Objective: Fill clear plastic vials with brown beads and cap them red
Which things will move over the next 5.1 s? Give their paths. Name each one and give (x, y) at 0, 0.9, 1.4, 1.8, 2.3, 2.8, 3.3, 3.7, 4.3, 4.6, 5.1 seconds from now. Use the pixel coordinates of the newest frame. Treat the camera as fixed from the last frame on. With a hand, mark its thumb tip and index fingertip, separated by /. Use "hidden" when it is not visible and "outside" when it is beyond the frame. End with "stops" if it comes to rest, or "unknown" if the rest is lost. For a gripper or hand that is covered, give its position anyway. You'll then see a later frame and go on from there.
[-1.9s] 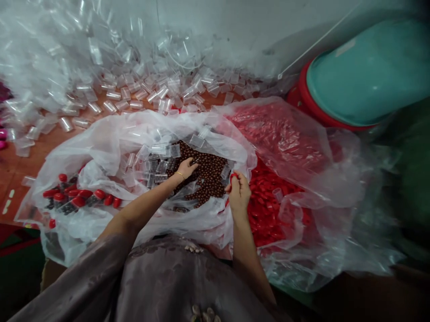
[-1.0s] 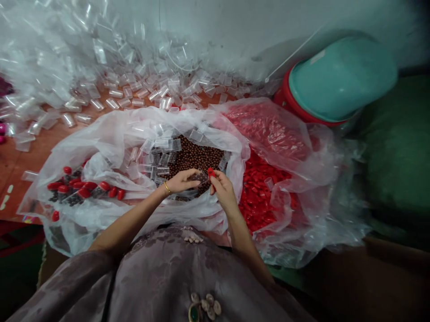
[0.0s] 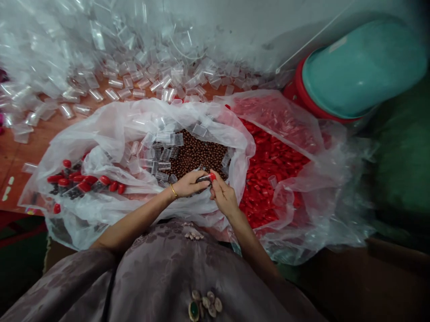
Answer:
clear plastic vial: (204, 179) (194, 195) (193, 207) (115, 188) hidden hidden hidden hidden hidden hidden hidden
red plastic caps: (212, 177) (200, 194) (198, 209) (122, 188) hidden hidden hidden hidden hidden hidden hidden
clear plastic vial: hidden hidden hidden hidden hidden (196, 158) (196, 145) (194, 159) (200, 177) (199, 178) (198, 183)
red plastic caps: hidden hidden hidden hidden hidden (261, 183) (247, 173) (221, 170) (210, 174) (210, 177) (206, 182)
left hand: (212, 183)/(210, 183) (200, 202)/(197, 198) (196, 214)/(195, 211) (130, 188)/(122, 190) (216, 162)/(211, 161) (200, 160)/(196, 165) (202, 148)/(200, 146) (198, 164)/(197, 157) (207, 184)/(205, 179) (207, 181)/(204, 181) (210, 189)/(205, 186)
right hand: (215, 181)/(208, 171) (205, 199)/(198, 186) (197, 185)/(190, 175) (249, 178)/(246, 171) (251, 180)/(254, 178) (263, 182)/(259, 182) (246, 171)/(246, 169) (217, 169)/(216, 170) (213, 180)/(211, 172) (214, 185)/(209, 174) (210, 194)/(207, 177)

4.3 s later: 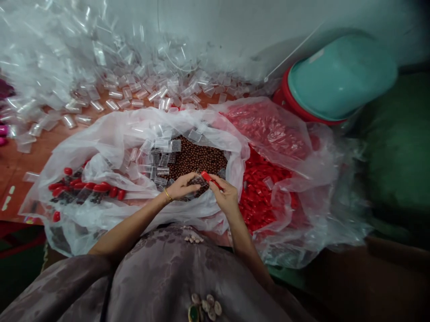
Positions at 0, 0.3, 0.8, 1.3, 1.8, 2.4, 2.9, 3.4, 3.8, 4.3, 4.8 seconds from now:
clear plastic vial: (197, 180) (196, 181) (195, 186) (195, 193) (195, 195) (196, 209) (96, 201) hidden hidden hidden hidden
red plastic caps: (206, 177) (206, 180) (203, 185) (201, 190) (199, 195) (200, 210) (100, 200) hidden hidden hidden hidden
clear plastic vial: hidden hidden hidden hidden hidden hidden hidden hidden hidden (183, 170) (199, 153)
red plastic caps: hidden hidden hidden hidden hidden hidden hidden hidden (227, 189) (213, 183) (213, 179)
left hand: (204, 187)/(202, 183) (203, 184)/(202, 184) (206, 192)/(202, 189) (204, 204)/(201, 197) (200, 202)/(196, 201) (197, 212)/(196, 208) (110, 200)/(99, 206) (152, 176)/(151, 173) (164, 161)/(170, 162) (183, 171)/(181, 171) (203, 157)/(201, 154)
right hand: (210, 182)/(207, 175) (211, 187)/(206, 177) (207, 196)/(204, 180) (208, 194)/(199, 187) (205, 202)/(198, 194) (199, 182)/(191, 177) (250, 178)/(251, 177) (249, 179)/(251, 181) (228, 195)/(228, 195) (212, 186)/(215, 182) (212, 180)/(212, 179)

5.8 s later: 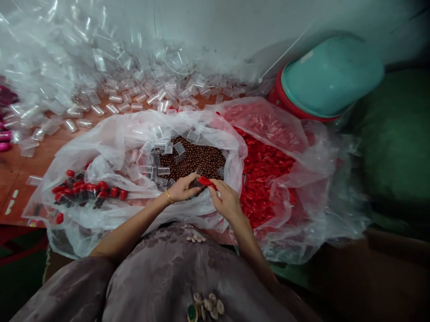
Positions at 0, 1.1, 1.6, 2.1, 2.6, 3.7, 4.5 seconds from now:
clear plastic vial: (196, 182) (199, 186) (197, 195) (200, 206) (200, 207) (134, 168) (134, 168)
red plastic caps: (205, 182) (208, 183) (203, 194) (205, 206) (204, 208) (126, 164) (126, 164)
red plastic caps: hidden hidden hidden hidden hidden (248, 181) (211, 169)
left hand: (202, 189)/(203, 182) (209, 191)/(206, 190) (202, 204)/(199, 199) (204, 211)/(202, 204) (202, 211)/(200, 207) (174, 163)/(178, 161) (197, 171)/(197, 166)
right hand: (211, 187)/(206, 181) (215, 191)/(210, 180) (211, 194)/(204, 191) (202, 179)/(193, 174) (203, 182)/(191, 179) (247, 184)/(250, 181) (213, 174)/(209, 172)

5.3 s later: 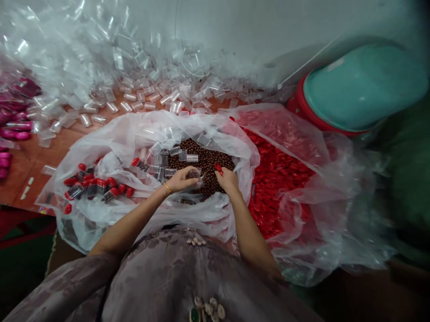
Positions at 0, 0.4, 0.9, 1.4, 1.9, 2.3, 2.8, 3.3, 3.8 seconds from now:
clear plastic vial: (195, 174) (200, 182) (204, 187) (205, 187) (203, 187) (209, 209) (162, 203) (70, 197) (88, 202)
red plastic caps: (218, 168) (210, 180) (212, 182) (211, 182) (208, 186) (214, 209) (167, 202) (77, 192) hidden
left hand: (200, 181)/(199, 175) (203, 187)/(205, 183) (206, 195)/(209, 190) (209, 196)/(208, 191) (207, 195)/(205, 193) (211, 217)/(212, 211) (174, 209)/(164, 205) (84, 193)/(78, 190) (94, 200)/(87, 196)
right hand: (217, 172)/(218, 173) (204, 183)/(203, 178) (218, 186)/(215, 185) (218, 191)/(212, 179) (215, 200)/(209, 184) (219, 187)/(207, 174) (201, 187)/(183, 183) (139, 169)/(138, 159) (139, 168)/(135, 157)

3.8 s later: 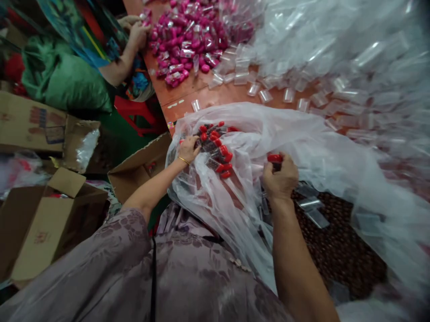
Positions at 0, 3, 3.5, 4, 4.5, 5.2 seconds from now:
right hand: (269, 164)/(276, 152) (182, 173)/(177, 166) (272, 199)/(276, 195) outside outside (338, 288)/(324, 275)

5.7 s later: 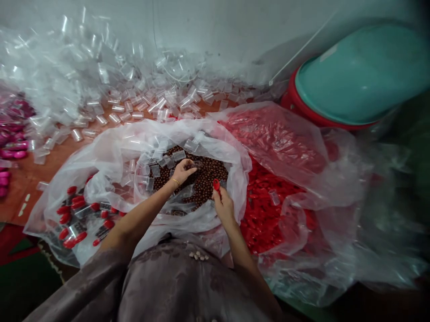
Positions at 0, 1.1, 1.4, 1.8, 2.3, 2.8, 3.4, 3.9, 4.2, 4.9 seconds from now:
clear plastic vial: (191, 165) (191, 198) (192, 199) (194, 207) (191, 218) (102, 222) hidden hidden hidden hidden
red plastic caps: (216, 186) (199, 194) (197, 197) (200, 207) (195, 221) (107, 221) hidden hidden hidden hidden
clear plastic vial: hidden hidden hidden hidden hidden hidden hidden (189, 170) (193, 167) (193, 186)
red plastic caps: hidden hidden hidden hidden hidden hidden (263, 202) (252, 193) (241, 198) (202, 180)
left hand: (197, 169)/(195, 163) (201, 207)/(197, 193) (201, 207)/(196, 204) (196, 215)/(194, 211) (194, 223)/(192, 219) (117, 222)/(109, 225) (173, 180)/(181, 180) (194, 170)/(192, 175) (196, 171)/(196, 167) (195, 192)/(197, 185)
right hand: (214, 191)/(213, 188) (205, 204)/(201, 190) (204, 210)/(196, 195) (209, 205)/(202, 194) (195, 201)/(190, 186) (265, 199)/(265, 192) (256, 201)/(263, 198) (253, 196)/(254, 194) (244, 198)/(248, 199) (203, 183)/(199, 173)

